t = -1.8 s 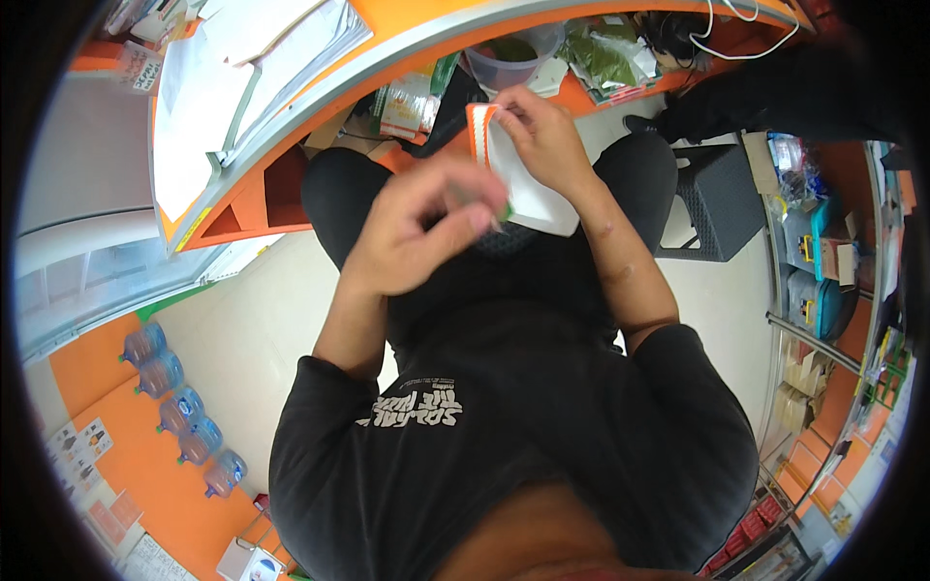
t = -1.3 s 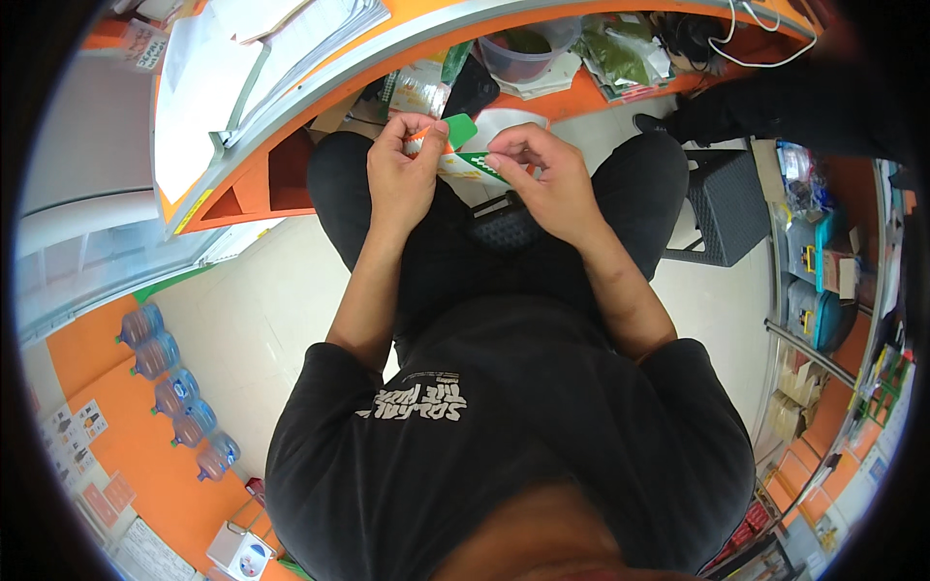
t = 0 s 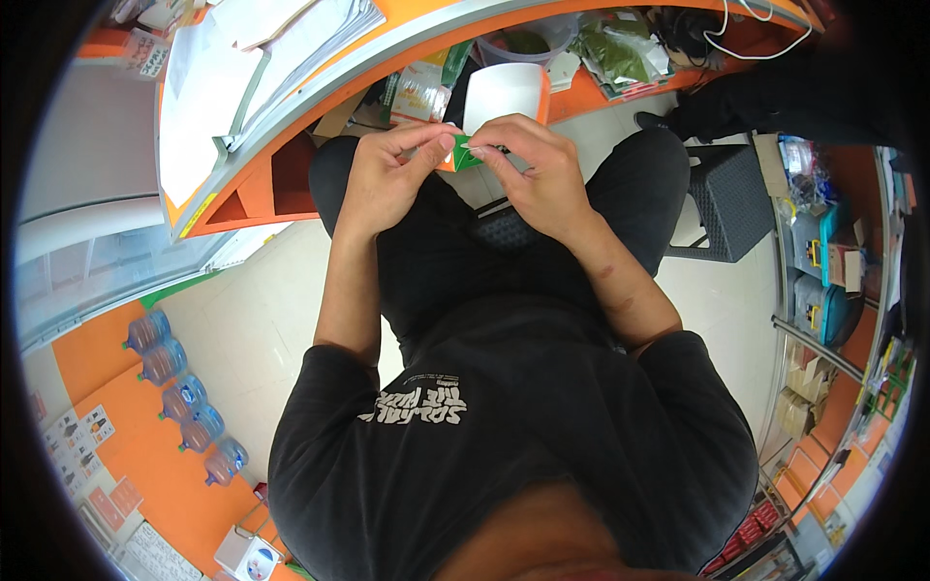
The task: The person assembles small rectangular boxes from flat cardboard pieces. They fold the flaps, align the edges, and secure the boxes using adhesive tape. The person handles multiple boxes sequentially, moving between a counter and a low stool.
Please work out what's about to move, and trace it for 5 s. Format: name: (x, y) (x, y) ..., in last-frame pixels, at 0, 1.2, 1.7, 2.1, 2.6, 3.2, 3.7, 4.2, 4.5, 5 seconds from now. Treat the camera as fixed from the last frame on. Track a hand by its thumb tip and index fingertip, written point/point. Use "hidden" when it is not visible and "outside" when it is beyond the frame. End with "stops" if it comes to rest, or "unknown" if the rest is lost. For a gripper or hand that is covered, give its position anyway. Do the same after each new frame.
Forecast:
printed cardboard food box: (491, 119) (480, 174) (511, 187) (518, 199) (504, 136) outside outside outside outside outside
left hand: (451, 139)/(456, 132) (453, 123)/(448, 119) (440, 82)/(484, 98) (468, 91)/(488, 137) (384, 75)/(426, 71) outside outside outside outside (277, 33)/(262, 2)
right hand: (481, 152)/(477, 142) (466, 134)/(462, 113) (527, 80)/(537, 112) (534, 81)/(541, 118) (595, 105)/(526, 97) (474, 118)/outside outside outside outside outside

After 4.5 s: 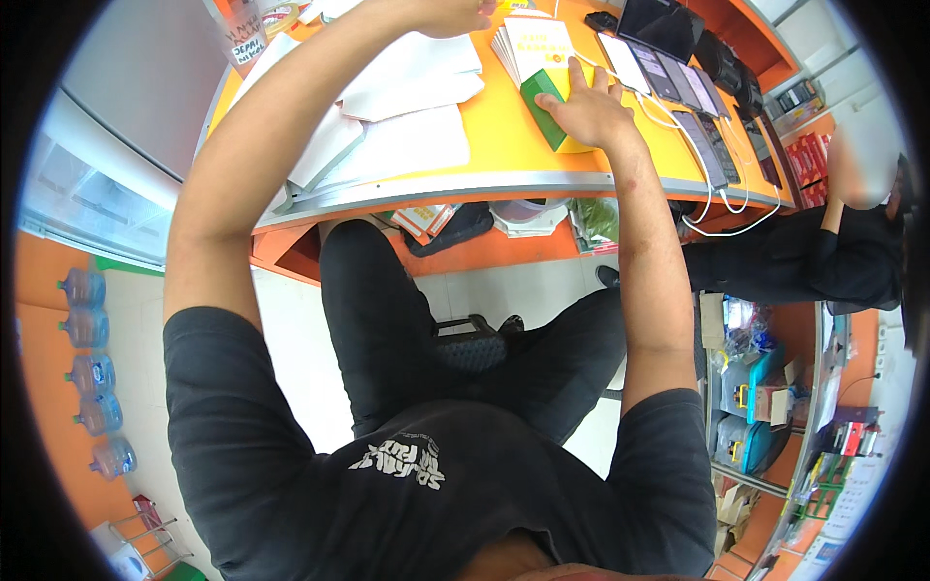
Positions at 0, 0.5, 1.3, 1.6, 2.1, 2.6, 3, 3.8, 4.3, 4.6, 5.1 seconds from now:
printed cardboard food box: (552, 80) (553, 80) (553, 56) stops
bunch of flat cardboard box blanks: (414, 65) (414, 65) (382, 50) (387, 47) (407, 93) (383, 68) (383, 72) (342, 90) (344, 41) outside outside
left hand: (483, 19)/(480, 11) (371, 113)/(369, 72) (337, 71)/(318, 39) (338, 49)/(328, 29) (405, 170)/(405, 120) (395, 94)/(391, 93) (399, 97)/(401, 104) (409, 130)/(406, 116) (399, 190)/(362, 150) (423, 106)/(373, 47) (232, 53)/(109, 52)
right hand: (541, 99)/(575, 61) (524, 83)/(564, 54) (455, 59)/(497, 41) (455, 42)/(469, 31) (464, 33)/(453, 17) (430, 23)/(420, 10) (440, 85)/(432, 83) (424, 75)/(430, 59) (462, 18)/(462, 9) outside (490, 19)/(488, 4)

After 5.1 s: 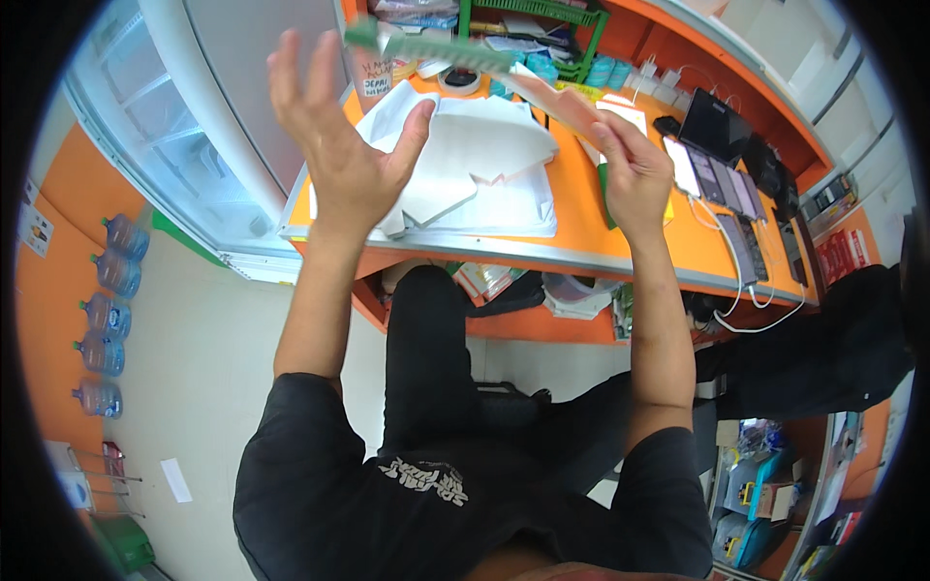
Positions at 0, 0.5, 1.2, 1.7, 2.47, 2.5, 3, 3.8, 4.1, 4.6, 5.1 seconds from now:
printed cardboard food box: hidden hidden hidden hidden hidden hidden (474, 140) (526, 128) (563, 327) (544, 365) (548, 359)
bunch of flat cardboard box blanks: (494, 76) (471, 166) (474, 124) (499, 138) (496, 138) (492, 138) (455, 177) stops
left hand: (425, 97)/(337, 36) (415, 213)/(416, 199) (405, 121)/(401, 97) (527, 159)/(484, 144) (485, 186)/(466, 159) (486, 200)/(467, 173) (466, 167)/(458, 162) (479, 93)/(483, 81) (551, 255)/(545, 250) (540, 354)/(545, 345) (545, 351)/(546, 340)
right hand: (598, 128)/(597, 115) (538, 201)/(531, 190) (554, 125)/(549, 119) (555, 147)/(551, 145) (538, 210)/(539, 188) (538, 209)/(539, 188) (519, 149)/(517, 132) (570, 98)/(576, 72) (598, 299)/(604, 287) (558, 367)/(563, 360) (555, 353)/(562, 344)

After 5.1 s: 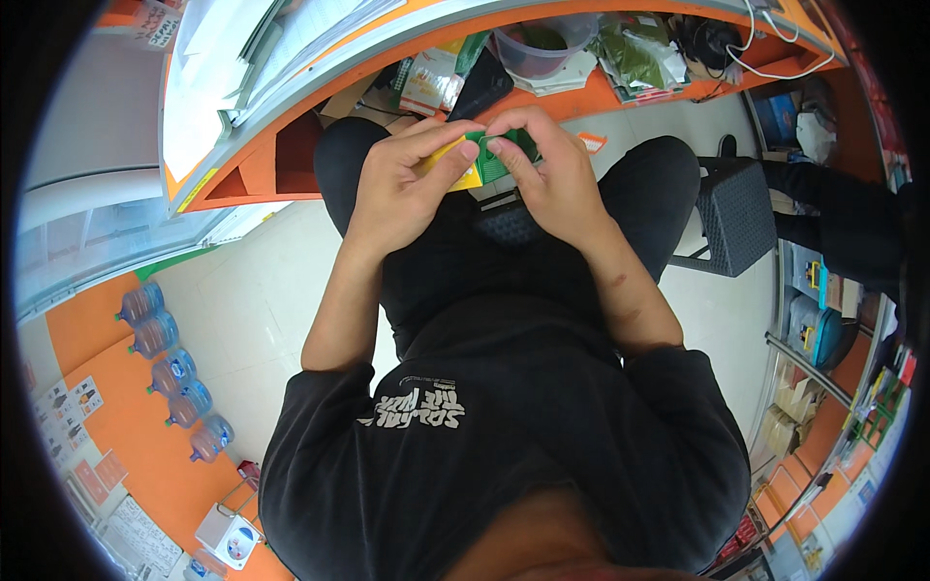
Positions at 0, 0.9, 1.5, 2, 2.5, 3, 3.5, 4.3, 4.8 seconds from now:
printed cardboard food box: (487, 157) (478, 137) (465, 86) (470, 107) (471, 88) (486, 121) (491, 106) (484, 154) (474, 122)
left hand: (473, 148)/(477, 132) (426, 113)/(437, 115) (478, 119)/(473, 107) (492, 130)/(490, 115) (478, 112)/(479, 98) (506, 141)/(499, 115) (516, 145)/(516, 128) (515, 133)/(517, 125) (478, 123)/(485, 120)
right hand: (494, 145)/(496, 128) (495, 111)/(515, 75) (517, 110)/(521, 102) (513, 117)/(514, 110) (496, 140)/(492, 115) (517, 116)/(524, 119) (546, 103)/(536, 105) (527, 130)/(527, 122) (538, 154)/(520, 101)

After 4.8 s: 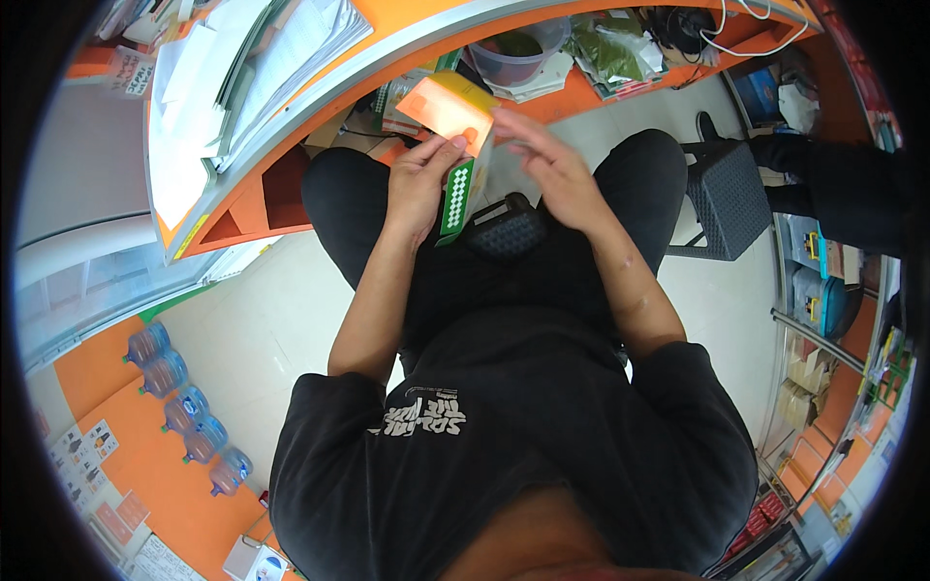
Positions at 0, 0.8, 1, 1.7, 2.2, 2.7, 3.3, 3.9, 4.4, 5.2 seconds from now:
printed cardboard food box: (456, 142) (403, 151) (419, 137) (437, 128) (423, 152) (425, 162) (421, 152) (472, 176) (472, 187) (454, 180)
left hand: (460, 143)/(467, 138) (412, 153)/(432, 130) (452, 143)/(461, 124) (455, 111)/(455, 106) (465, 141)/(467, 128) (465, 150)/(463, 127) (482, 145)/(478, 137) (437, 126)/(451, 123) (480, 147)/(475, 127) (467, 143)/(465, 126)
right hand: (523, 168)/(499, 117) (496, 139)/(484, 124) (475, 161)/(490, 120) (500, 145)/(506, 121) (492, 138)/(489, 129) (495, 145)/(489, 136) (500, 159)/(501, 142) (487, 152)/(487, 132) (485, 142)/(482, 127) (488, 141)/(484, 124)

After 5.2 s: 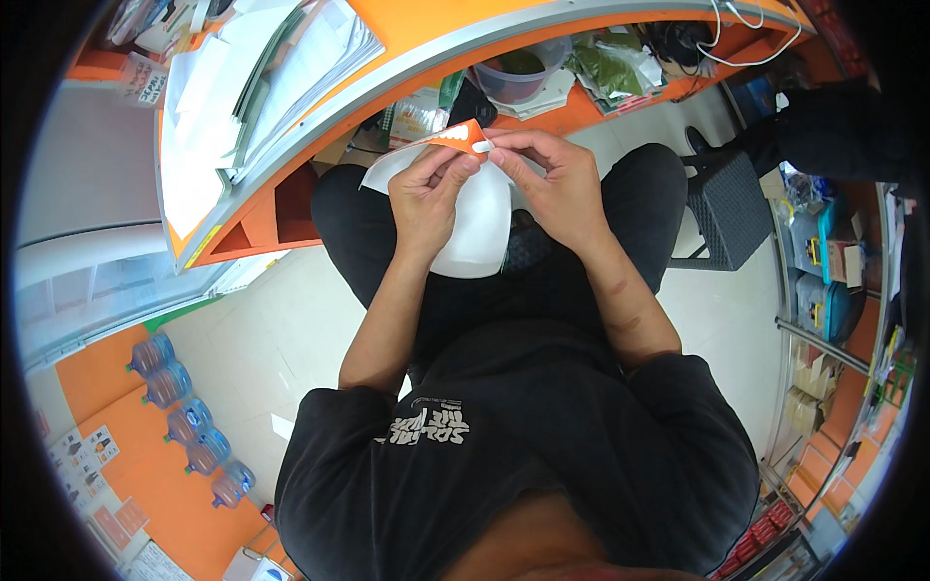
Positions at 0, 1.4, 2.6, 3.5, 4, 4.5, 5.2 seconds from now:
printed cardboard food box: (462, 196) (496, 145) (494, 163) (495, 205) (521, 215) (497, 170) outside
left hand: (474, 161)/(472, 144) (457, 158)/(457, 157) (460, 181)/(463, 172) (446, 145)/(451, 139) (481, 112)/(496, 142) (382, 115)/(403, 86) unknown
right hand: (494, 158)/(490, 142) (491, 180)/(490, 170) (477, 194)/(483, 184) (531, 129)/(536, 109) (534, 96)/(530, 133) (580, 141)/(516, 147) outside

